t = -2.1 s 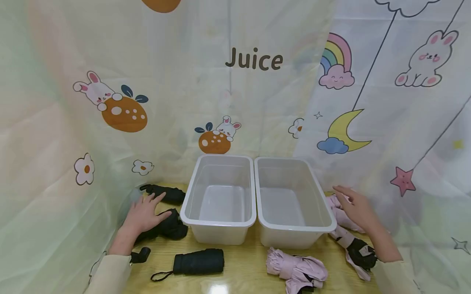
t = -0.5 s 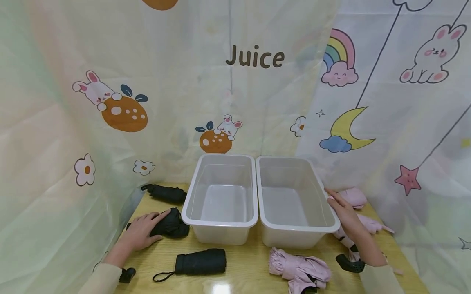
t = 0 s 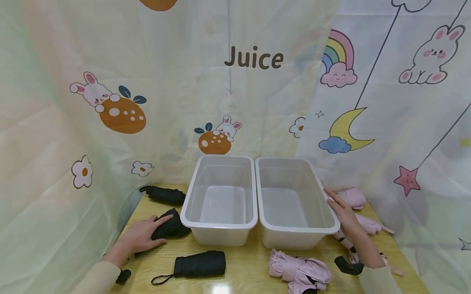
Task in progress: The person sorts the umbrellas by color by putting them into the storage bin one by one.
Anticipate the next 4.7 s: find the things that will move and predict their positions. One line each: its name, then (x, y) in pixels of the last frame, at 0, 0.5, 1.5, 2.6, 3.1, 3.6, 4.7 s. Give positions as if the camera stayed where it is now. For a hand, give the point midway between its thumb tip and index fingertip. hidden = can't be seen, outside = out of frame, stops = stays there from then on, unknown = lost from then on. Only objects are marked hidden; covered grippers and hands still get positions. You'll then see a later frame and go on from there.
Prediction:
loosely folded black umbrella: (163, 226) (161, 224) (155, 189) (216, 164) (230, 167) (232, 173) (231, 183)
left hand: (170, 230) (166, 225) (157, 187) (219, 164) (232, 167) (236, 173) (234, 183)

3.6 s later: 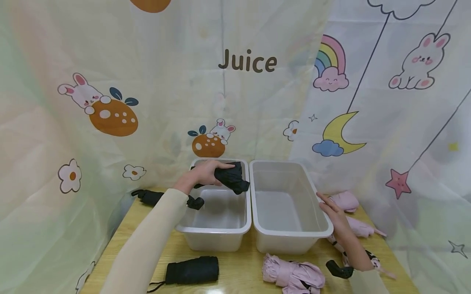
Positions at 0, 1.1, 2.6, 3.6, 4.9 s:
loosely folded black umbrella: (226, 176) (224, 182) (223, 191) stops
folded black umbrella: (152, 198) (152, 198) (152, 198) (152, 198) (161, 202)
left hand: (230, 176) (228, 187) (226, 176) (164, 187) (167, 205)

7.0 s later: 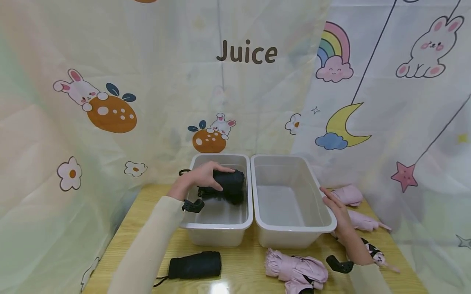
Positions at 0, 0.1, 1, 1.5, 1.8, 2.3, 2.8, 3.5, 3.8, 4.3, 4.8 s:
folded black umbrella: (222, 180) (221, 181) (220, 190) (224, 194) (222, 194) (219, 197) (216, 214) stops
left hand: (230, 181) (230, 182) (232, 192) (232, 198) (232, 199) (229, 198) (231, 191) (188, 162) (156, 193) (174, 247) (202, 274)

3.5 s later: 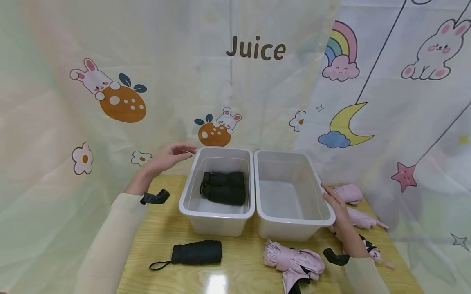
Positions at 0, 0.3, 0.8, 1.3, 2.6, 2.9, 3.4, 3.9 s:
folded black umbrella with wrist loop: (197, 252) (197, 252) (197, 252) (199, 254) (205, 246) (206, 237) (210, 192) (221, 169)
left hand: (194, 153) (163, 182) (179, 235) (205, 261) (211, 254) (212, 244) (218, 199) (230, 171)

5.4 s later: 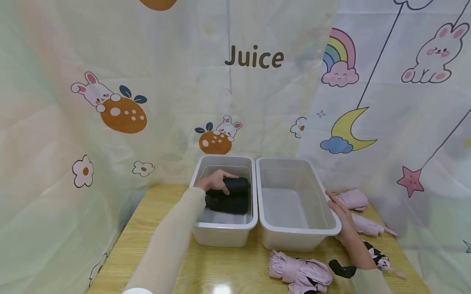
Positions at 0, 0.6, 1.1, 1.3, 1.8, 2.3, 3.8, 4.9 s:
pink umbrella with black lining: (375, 254) (375, 254) (375, 254) (375, 254) (375, 254) (375, 254) (375, 254) (355, 252)
left hand: (235, 187) (234, 190) (234, 189) (232, 187) (218, 174) (195, 184) (194, 191) (195, 189)
right hand: (331, 195) (330, 196) (331, 196) (331, 196) (331, 195) (332, 197) (344, 232) (342, 241)

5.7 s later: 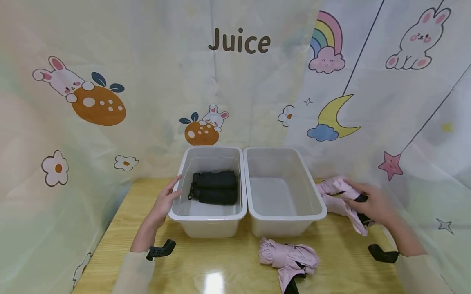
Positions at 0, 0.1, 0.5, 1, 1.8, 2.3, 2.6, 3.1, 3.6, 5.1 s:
pink umbrella with black lining: (355, 198) (354, 186) (322, 159) (282, 160) (270, 172) (270, 177) (269, 181) stops
right hand: (348, 192) (344, 180) (308, 152) (273, 157) (262, 173) (263, 176) (263, 180) (261, 183) (263, 176) (279, 259)

